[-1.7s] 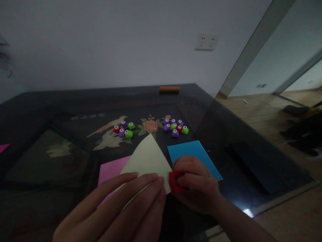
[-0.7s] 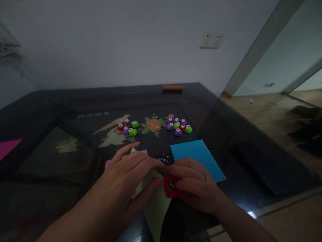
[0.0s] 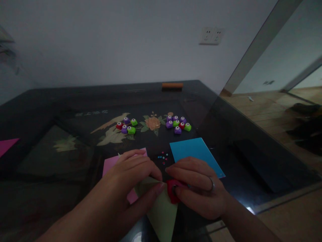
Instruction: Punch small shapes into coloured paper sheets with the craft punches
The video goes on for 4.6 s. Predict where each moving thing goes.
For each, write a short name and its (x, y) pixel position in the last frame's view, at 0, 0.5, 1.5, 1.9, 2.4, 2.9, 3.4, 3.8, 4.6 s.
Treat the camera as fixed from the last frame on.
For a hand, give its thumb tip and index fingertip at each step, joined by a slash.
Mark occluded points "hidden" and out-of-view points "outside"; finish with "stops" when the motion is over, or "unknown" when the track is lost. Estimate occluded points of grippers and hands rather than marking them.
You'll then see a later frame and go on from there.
pale yellow-green paper sheet: (157, 208) (155, 218) (164, 216) (161, 219) (154, 218) (135, 194) (106, 194) (127, 172) (135, 172)
red craft punch: (175, 191) (175, 191) (174, 187) (174, 188) (174, 188) (160, 177) (136, 164) (148, 177) (151, 178)
left hand: (156, 180)/(159, 191) (155, 183)/(158, 195) (157, 186)/(158, 202) (154, 189)/(159, 198) (154, 186)/(158, 203) (152, 193)/(157, 167) (103, 173)/(121, 168) (103, 195)/(126, 180) (109, 210)/(132, 183)
right hand: (179, 188)/(175, 199) (180, 188)/(176, 201) (178, 188)/(176, 191) (178, 190)/(175, 192) (179, 192)/(172, 191) (157, 193)/(155, 172) (130, 190)/(135, 155) (141, 205)/(153, 165) (144, 203)/(154, 165)

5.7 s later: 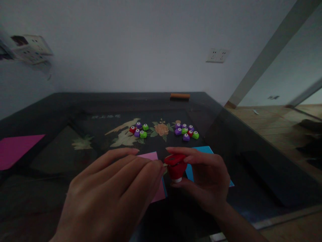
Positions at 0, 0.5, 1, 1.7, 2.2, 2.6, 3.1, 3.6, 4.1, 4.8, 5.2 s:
pale yellow-green paper sheet: (165, 169) (164, 165) (165, 165) (163, 165) (162, 163) (161, 161) (164, 162) (171, 162) (177, 158) (180, 157) (181, 156)
red craft punch: (176, 167) (177, 167) (176, 169) (176, 168) (173, 164) (173, 163) (175, 164) (182, 174) (185, 178) (190, 185) (191, 185)
left hand: (155, 176)/(159, 180) (161, 176)/(160, 178) (162, 179)/(160, 178) (159, 177)/(162, 179) (160, 176)/(162, 176) (154, 171)/(156, 180) (155, 172)/(162, 175) (161, 182)/(169, 174) (168, 183)/(177, 176) (172, 185)/(183, 178) (170, 185)/(183, 179)
right hand: (174, 186)/(189, 162) (173, 185)/(181, 157) (172, 188)/(182, 159) (170, 187)/(181, 158) (170, 178)/(172, 157) (171, 175)/(170, 155) (173, 174)/(173, 158) (182, 186)/(183, 174) (187, 187)/(185, 181) (191, 189)/(190, 195) (189, 191)/(188, 194)

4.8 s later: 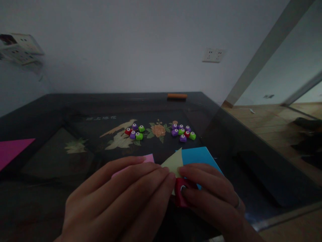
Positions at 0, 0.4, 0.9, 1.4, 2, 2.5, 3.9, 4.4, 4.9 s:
pale yellow-green paper sheet: (172, 163) (174, 163) (166, 157) (165, 156) (169, 159) (171, 161) (162, 160) (163, 159) (160, 167)
red craft punch: (184, 192) (184, 193) (185, 192) (185, 192) (186, 188) (184, 183) (175, 165) (173, 174) (176, 174)
left hand: (162, 196)/(175, 186) (161, 195)/(175, 187) (157, 201)/(176, 188) (158, 199)/(175, 187) (157, 200)/(171, 190) (158, 197)/(173, 189) (147, 187)/(164, 179) (146, 183)/(161, 176) (151, 182)/(162, 179)
right hand: (185, 197)/(183, 204) (182, 200)/(181, 203) (190, 192)/(181, 195) (190, 194)/(182, 197) (191, 194)/(184, 195) (184, 184)/(179, 185) (173, 175)/(176, 164) (173, 182)/(176, 171) (172, 192)/(183, 168)

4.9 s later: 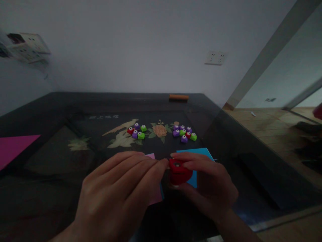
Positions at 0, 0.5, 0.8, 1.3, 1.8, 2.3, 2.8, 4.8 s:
pale yellow-green paper sheet: (164, 164) (161, 172) (161, 174) (157, 184) (158, 168) (158, 160) (156, 162) (168, 161)
red craft punch: (180, 171) (177, 170) (177, 171) (177, 170) (176, 169) (173, 168) (168, 166) (185, 180)
left hand: (157, 177)/(166, 175) (160, 173)/(164, 168) (161, 172)/(164, 168) (156, 175)/(161, 168) (146, 176)/(159, 168) (145, 175)/(158, 167) (139, 175)/(154, 170) (160, 192)/(173, 185)
right hand: (175, 188)/(186, 165) (173, 188)/(182, 160) (174, 189)/(181, 159) (174, 187)/(181, 159) (172, 185)/(178, 158) (168, 184)/(173, 156) (165, 178)/(163, 157) (181, 188)/(183, 174)

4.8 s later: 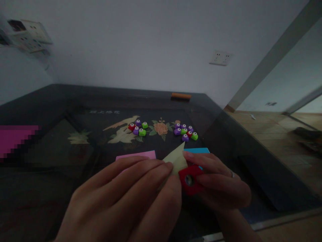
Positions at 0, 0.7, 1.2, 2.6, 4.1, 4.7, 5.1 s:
pale yellow-green paper sheet: (174, 160) (174, 164) (175, 165) (173, 157) (171, 183) (165, 204) (166, 210)
red craft punch: (190, 180) (188, 180) (190, 182) (191, 177) (188, 172) (186, 178) (187, 176)
left hand: (167, 191)/(179, 184) (171, 198)/(178, 193) (170, 210)/(181, 194) (164, 198)/(176, 191) (176, 199)/(176, 186) (168, 181)/(168, 179) (170, 178)/(169, 186)
right hand: (185, 188)/(189, 174) (189, 191)/(192, 180) (190, 194)/(196, 183) (193, 186)/(200, 182) (184, 178)/(191, 177) (187, 186)/(187, 186) (185, 184)/(188, 182)

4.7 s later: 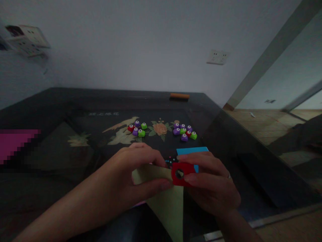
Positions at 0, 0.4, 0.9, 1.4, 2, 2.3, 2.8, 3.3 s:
pale yellow-green paper sheet: (162, 200) (163, 205) (158, 213) (158, 218) (157, 220) (158, 221) (162, 215) (160, 214)
red craft punch: (182, 174) (183, 172) (181, 174) (181, 177) (182, 181) (183, 182) (183, 175) (189, 166)
left hand: (165, 177)/(165, 176) (167, 175)/(167, 183) (170, 179)/(170, 184) (170, 182)/(171, 190) (170, 184)/(173, 194) (171, 186)/(175, 193) (170, 180)/(166, 194) (169, 177)/(165, 186)
right hand: (184, 182)/(182, 181) (182, 180)/(183, 178) (185, 172)/(180, 180) (188, 171)/(184, 183) (190, 179)/(186, 187) (191, 181)/(190, 190) (191, 172)/(185, 180) (193, 169)/(189, 171)

